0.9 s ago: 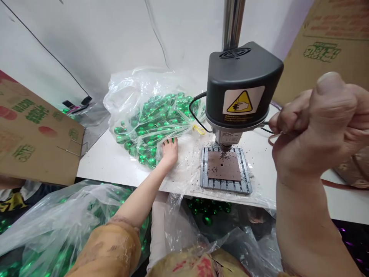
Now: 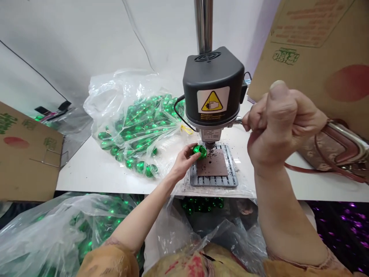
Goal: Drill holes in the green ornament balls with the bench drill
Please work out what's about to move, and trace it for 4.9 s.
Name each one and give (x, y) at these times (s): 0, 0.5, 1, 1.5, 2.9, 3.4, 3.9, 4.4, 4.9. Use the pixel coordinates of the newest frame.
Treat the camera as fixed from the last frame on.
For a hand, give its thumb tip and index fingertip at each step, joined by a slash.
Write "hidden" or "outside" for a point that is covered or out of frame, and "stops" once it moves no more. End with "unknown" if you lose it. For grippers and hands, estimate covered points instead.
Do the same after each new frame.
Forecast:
green ornament ball: (200, 152) (210, 157) (211, 158) (211, 158) (208, 191) hidden hidden hidden hidden
green ornament ball: (154, 152) (154, 152) (154, 152) (154, 152) (154, 152) (148, 151) (187, 159) (205, 157) (211, 159)
left hand: (201, 152)/(198, 143) (213, 162)/(208, 150) (217, 165)/(210, 153) (217, 165)/(210, 152) (220, 192)/(209, 177) (163, 149)/(164, 149) (189, 152)/(191, 147) (208, 160)/(203, 149) (217, 165)/(211, 152)
right hand: (277, 87)/(262, 127) (277, 87)/(265, 125) (276, 95)/(268, 135) (268, 124)/(267, 151) (270, 59)/(265, 105) (275, 64)/(262, 111) (272, 65)/(264, 110) (275, 65)/(266, 109) (273, 67)/(267, 112)

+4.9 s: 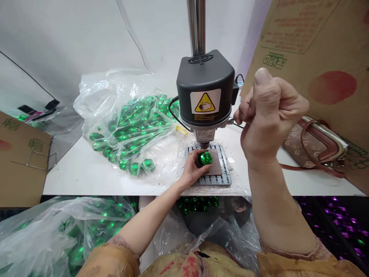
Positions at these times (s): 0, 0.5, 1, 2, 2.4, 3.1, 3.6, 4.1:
drill press feed lever: (234, 119) (234, 124) (234, 127) (233, 119) (231, 119) (231, 119) (234, 117) hidden
green ornament ball: (205, 159) (205, 158) (205, 158) (199, 176) (196, 230) hidden hidden hidden
green ornament ball: (148, 165) (148, 165) (148, 165) (148, 165) (148, 165) (177, 153) (187, 154) (193, 154)
left hand: (211, 165)/(205, 152) (211, 165)/(205, 152) (211, 165)/(205, 152) (212, 180)/(202, 167) (167, 167)/(170, 164) (175, 149)/(177, 146) (183, 147)/(188, 147) (193, 155)/(190, 147)
right hand: (260, 72)/(255, 114) (260, 113)/(256, 146) (250, 137)/(257, 155) (255, 63)/(252, 101) (257, 65)/(250, 106) (257, 67)/(252, 107) (251, 62)/(252, 100) unknown

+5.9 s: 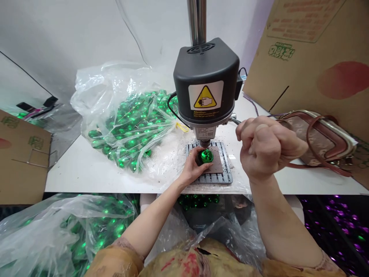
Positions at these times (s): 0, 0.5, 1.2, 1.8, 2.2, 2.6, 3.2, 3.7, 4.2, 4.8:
green ornament ball: (206, 157) (205, 157) (203, 195) hidden hidden hidden hidden hidden hidden hidden
green ornament ball: hidden hidden hidden (167, 149) (194, 154) (199, 155) (206, 157) stops
left hand: (212, 164)/(205, 151) (212, 164)/(205, 151) (206, 188)/(199, 172) (171, 150)/(169, 144) (196, 155)/(193, 144) (205, 161)/(200, 149) (212, 163)/(204, 151) (212, 163)/(204, 151) (212, 163)/(204, 151) (211, 164)/(203, 154)
right hand: (255, 132)/(261, 152) (244, 144)/(258, 161) (269, 79)/(262, 123) (270, 81)/(260, 122) (274, 82)/(259, 123) (273, 83)/(260, 121) (273, 83)/(262, 123) (258, 123)/(262, 147) (248, 138)/(263, 156) (263, 95)/(262, 133)

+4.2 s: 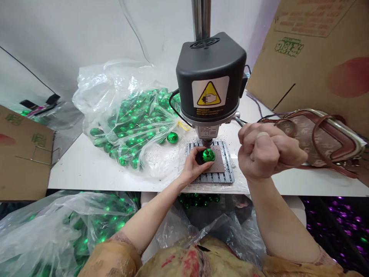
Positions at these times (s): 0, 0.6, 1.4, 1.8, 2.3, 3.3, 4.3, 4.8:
drill press feed lever: (240, 123) (242, 117) (239, 117) (240, 116) (256, 112) (252, 114) (250, 113) (245, 113)
green ornament ball: (172, 138) (172, 138) (176, 139) (232, 154) (284, 158) (196, 159) (212, 155) (211, 155)
left hand: (214, 162)/(206, 150) (213, 163)/(204, 153) (180, 143)/(183, 135) (188, 156)/(191, 156) (278, 183)/(293, 173) (187, 147)/(193, 151) (212, 162)/(208, 148) (214, 162)/(206, 149)
right hand: (253, 137)/(269, 156) (272, 91)/(269, 132) (277, 82)/(265, 124) (282, 80)/(271, 124) (280, 77)/(268, 121) (278, 83)/(266, 124) (281, 82)/(269, 124) (274, 94)/(272, 133)

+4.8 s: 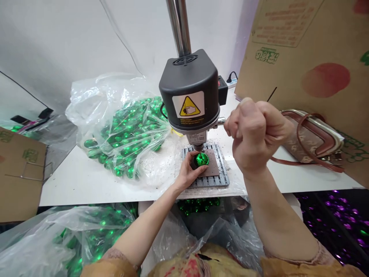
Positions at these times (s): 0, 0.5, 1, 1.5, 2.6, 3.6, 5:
drill press feed lever: (224, 122) (222, 128) (223, 131) (219, 126) (218, 126) (220, 125) (222, 125)
green ornament ball: (202, 160) (198, 161) (197, 161) (194, 170) hidden hidden hidden
left hand: (208, 166)/(200, 154) (208, 166)/(200, 155) (208, 166)/(200, 155) (210, 174)/(199, 164) unknown
right hand: (243, 105)/(249, 138) (241, 135)/(250, 155) (233, 147)/(248, 162) (243, 96)/(241, 132) (248, 96)/(244, 132) (249, 100)/(247, 134) (245, 109)/(250, 141)

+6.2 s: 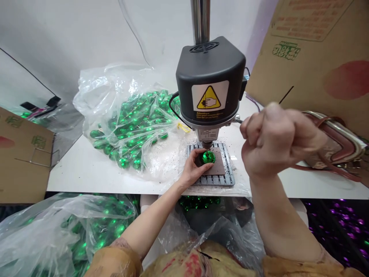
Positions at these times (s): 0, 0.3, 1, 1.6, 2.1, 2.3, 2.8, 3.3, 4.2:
green ornament ball: (208, 158) (208, 189) hidden hidden hidden hidden hidden hidden hidden
green ornament ball: (163, 135) (163, 135) (162, 137) (200, 152) (208, 153) (209, 154) (209, 156) stops
left hand: (213, 163)/(205, 151) (216, 196)/(210, 180) (168, 140)/(170, 133) (200, 153)/(196, 146) (208, 159)/(203, 147) (210, 160)/(204, 147) (212, 164)/(205, 153) stops
right hand: (266, 112)/(269, 146) (277, 73)/(266, 118) (279, 81)/(264, 123) (277, 87)/(266, 128) (279, 89)/(270, 129) (280, 88)/(270, 129) (278, 92)/(271, 132) (268, 123)/(269, 148) (247, 148)/(264, 166)

